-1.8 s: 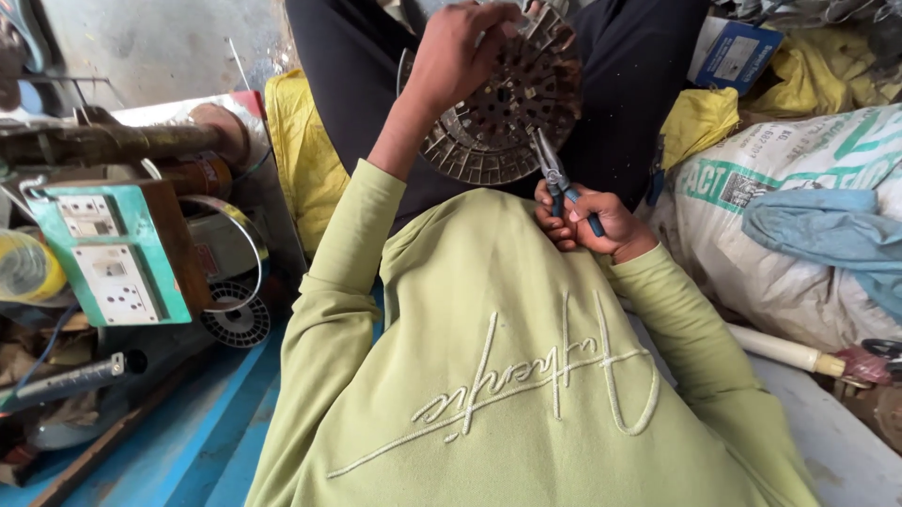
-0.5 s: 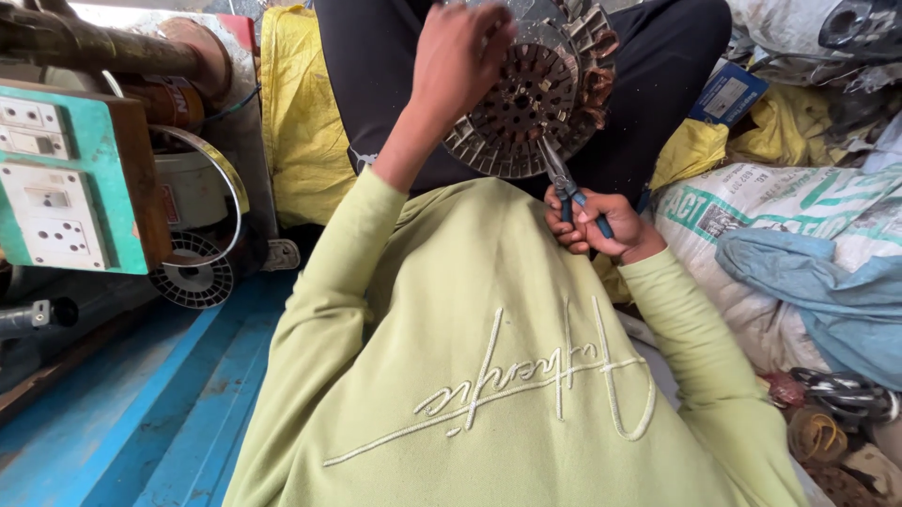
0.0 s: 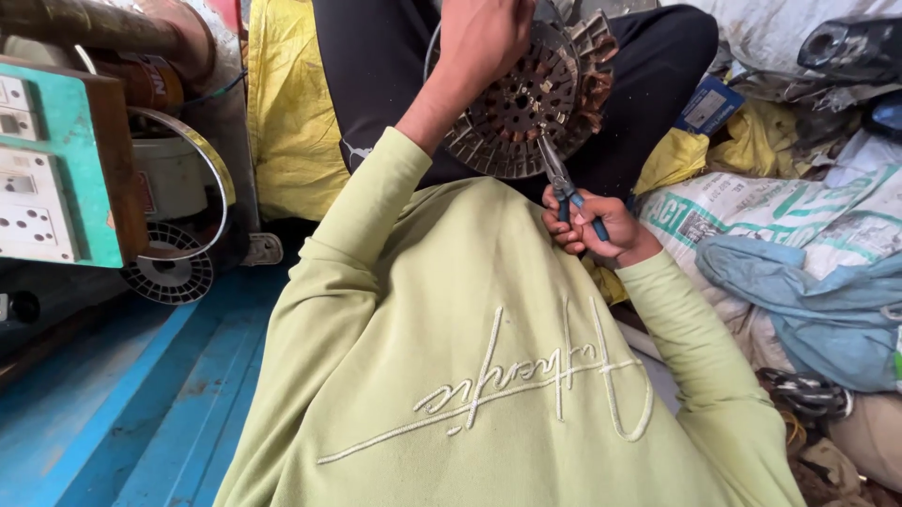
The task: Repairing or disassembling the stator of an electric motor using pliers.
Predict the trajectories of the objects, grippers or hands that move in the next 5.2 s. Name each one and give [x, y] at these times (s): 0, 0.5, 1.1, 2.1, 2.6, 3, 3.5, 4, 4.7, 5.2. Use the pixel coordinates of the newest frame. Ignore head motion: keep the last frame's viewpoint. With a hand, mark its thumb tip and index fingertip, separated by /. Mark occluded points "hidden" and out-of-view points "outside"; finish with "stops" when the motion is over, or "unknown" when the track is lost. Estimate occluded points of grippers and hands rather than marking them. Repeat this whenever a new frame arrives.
blue-handled needle-nose pliers: [561, 180] [545, 171] [541, 167] [552, 159] [554, 153] [543, 171] [588, 129] [605, 108] [583, 150] [546, 180]
right hand: [583, 220]/[558, 205] [544, 204]/[548, 192] [537, 199]/[543, 189] [551, 189]/[562, 156] [553, 201]/[547, 177] [544, 192]/[547, 177] [580, 175]/[577, 147] [603, 151]/[596, 128] [604, 200]/[571, 175] [574, 225]/[540, 204]

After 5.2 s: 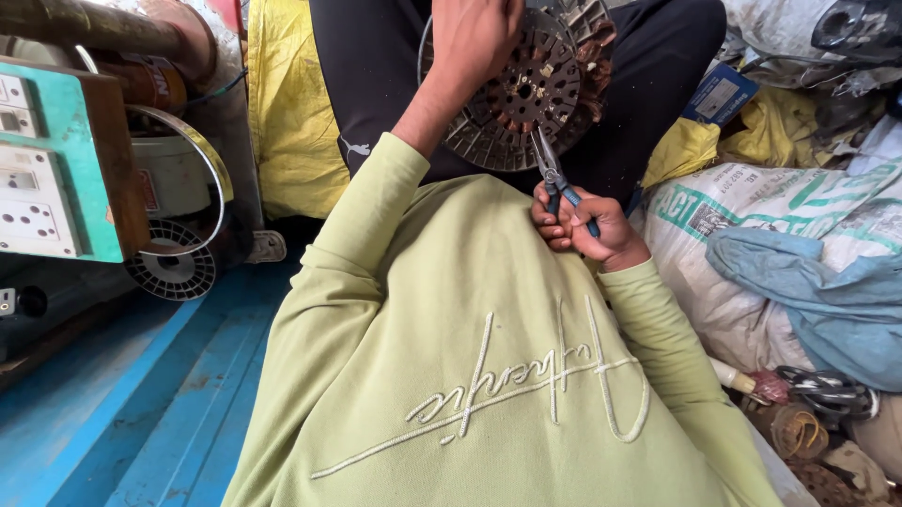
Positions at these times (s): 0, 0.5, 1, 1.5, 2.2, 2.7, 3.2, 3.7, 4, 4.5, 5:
blue-handled needle-nose pliers: [554, 175] [544, 177] [538, 170] [556, 154] [551, 152] [561, 154] [595, 169] [592, 180] [604, 180] [603, 187] [606, 187]
round slotted motor stator: [522, 85] [523, 84] [525, 83] [533, 79] [528, 81] [526, 79] [535, 80] [537, 77] [542, 81] [564, 84] [552, 90]
right hand: [583, 221]/[548, 200] [550, 220]/[536, 193] [532, 200]/[555, 155] [556, 177]/[568, 149] [547, 196]/[547, 176] [552, 185]/[562, 176] [600, 207]/[589, 193] [610, 219]/[583, 205] [618, 222]/[595, 205] [589, 224]/[586, 205] [591, 223]/[590, 205]

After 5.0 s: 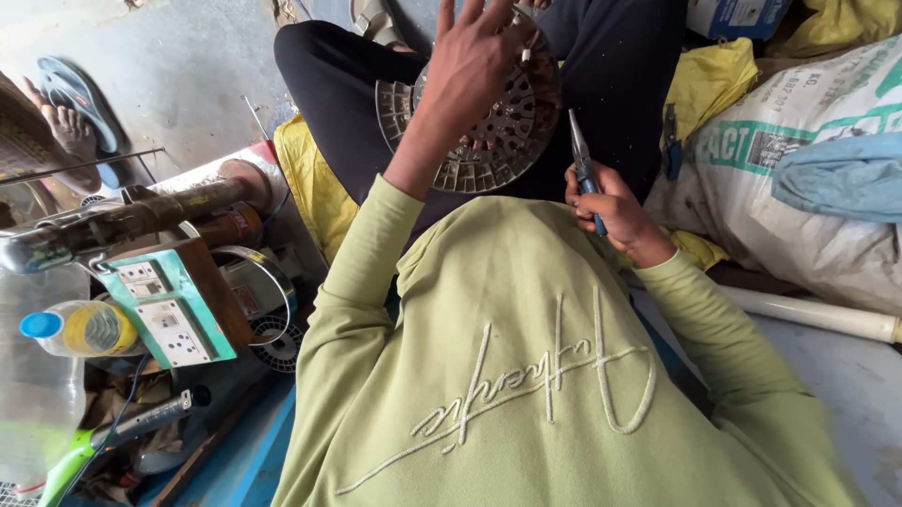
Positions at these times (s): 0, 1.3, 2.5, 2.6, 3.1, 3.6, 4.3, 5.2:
blue-handled needle-nose pliers: [584, 163] [532, 164] [533, 161] [534, 160] [540, 159] [528, 154] [534, 153] [526, 159]
round slotted motor stator: [479, 101] [444, 108] [429, 109] [436, 106] [449, 97] [442, 102] [443, 107] [443, 112]
left hand: [508, 44]/[527, 26] [415, 42]/[407, 34] [460, 94]/[426, 48] [481, 122]/[460, 50] [486, 141]/[484, 138] [482, 162]/[489, 149] [490, 162]/[497, 147] unknown
right hand: [579, 204]/[575, 186] [547, 198]/[540, 185] [549, 196]/[546, 180] [549, 195]/[548, 179] [557, 192]/[553, 182] [569, 177]/[540, 179] [568, 178]/[544, 173] [560, 182]/[541, 173]

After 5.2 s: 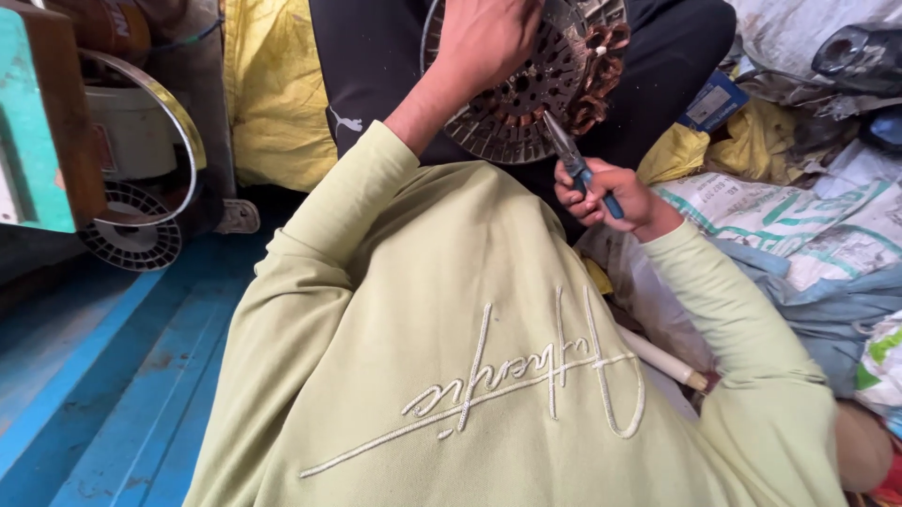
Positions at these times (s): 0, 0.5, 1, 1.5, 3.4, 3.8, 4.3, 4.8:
blue-handled needle-nose pliers: [572, 161] [567, 156] [564, 150] [563, 153] [583, 148] [598, 130] [589, 142] [600, 141]
right hand: [599, 197]/[576, 180] [595, 194]/[566, 176] [571, 186]/[565, 171] [559, 202]/[551, 171] [579, 207]/[576, 181] [610, 180]/[590, 156] [597, 193]/[579, 169] [601, 197]/[585, 170]

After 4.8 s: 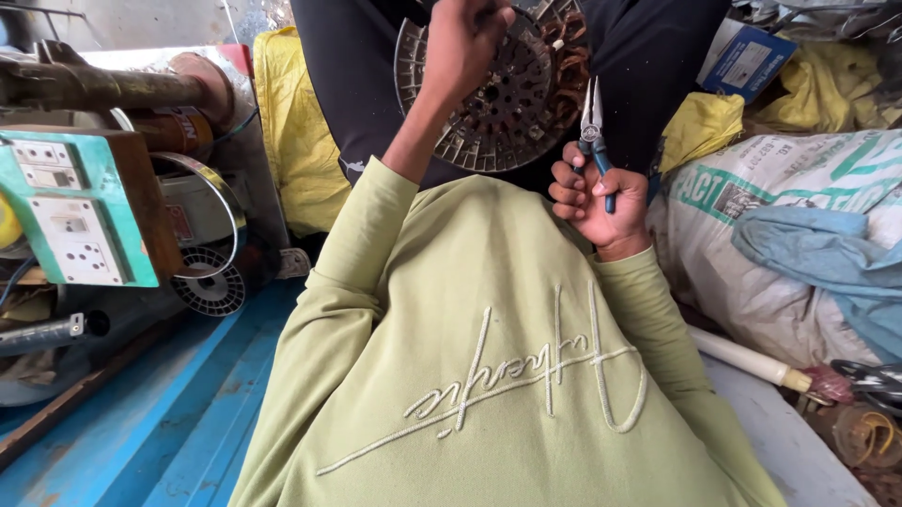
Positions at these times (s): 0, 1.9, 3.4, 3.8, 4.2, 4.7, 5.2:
blue-handled needle-nose pliers: [592, 135] [603, 141] [632, 142] [579, 170] [562, 171] [567, 166] [550, 167]
right hand: [604, 190]/[586, 166] [607, 196]/[592, 169] [631, 198]/[616, 170] [608, 220]/[577, 199] [595, 212]/[563, 197] [600, 202]/[569, 192] [554, 201]/[560, 153]

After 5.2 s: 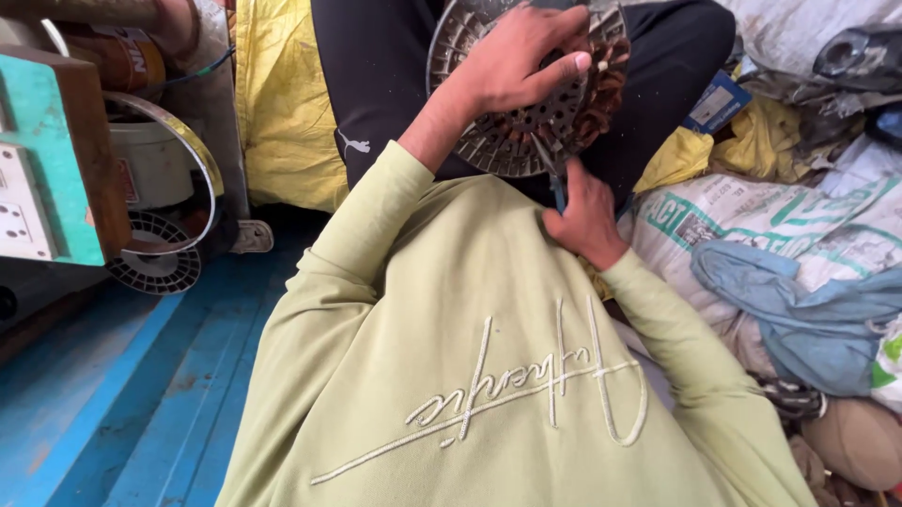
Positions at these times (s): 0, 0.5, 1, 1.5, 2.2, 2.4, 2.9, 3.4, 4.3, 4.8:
blue-handled needle-nose pliers: [554, 173] [555, 155] [537, 159] [581, 157] [584, 179] [580, 190] [556, 190] [556, 187] [562, 181] [539, 186]
round slotted motor stator: [526, 87] [528, 87] [543, 94] [552, 95] [546, 88] [543, 93] [547, 92] stops
left hand: [587, 61]/[569, 45] [585, 58]/[562, 44] [587, 58]/[575, 49] [580, 50]/[573, 49] [549, 87]/[557, 64] [549, 79]/[557, 60] [570, 49]/[569, 45] [574, 50]/[568, 46] [576, 51]/[568, 43] [578, 57]/[571, 47]
right hand: [554, 208]/[565, 161] [564, 181]/[573, 150] [537, 195]/[537, 179] [565, 193]/[571, 180] [598, 221]/[573, 203] [594, 231]/[572, 211] [580, 228]/[552, 213] [582, 224]/[557, 213] [589, 218]/[566, 208] [539, 216]/[545, 190]

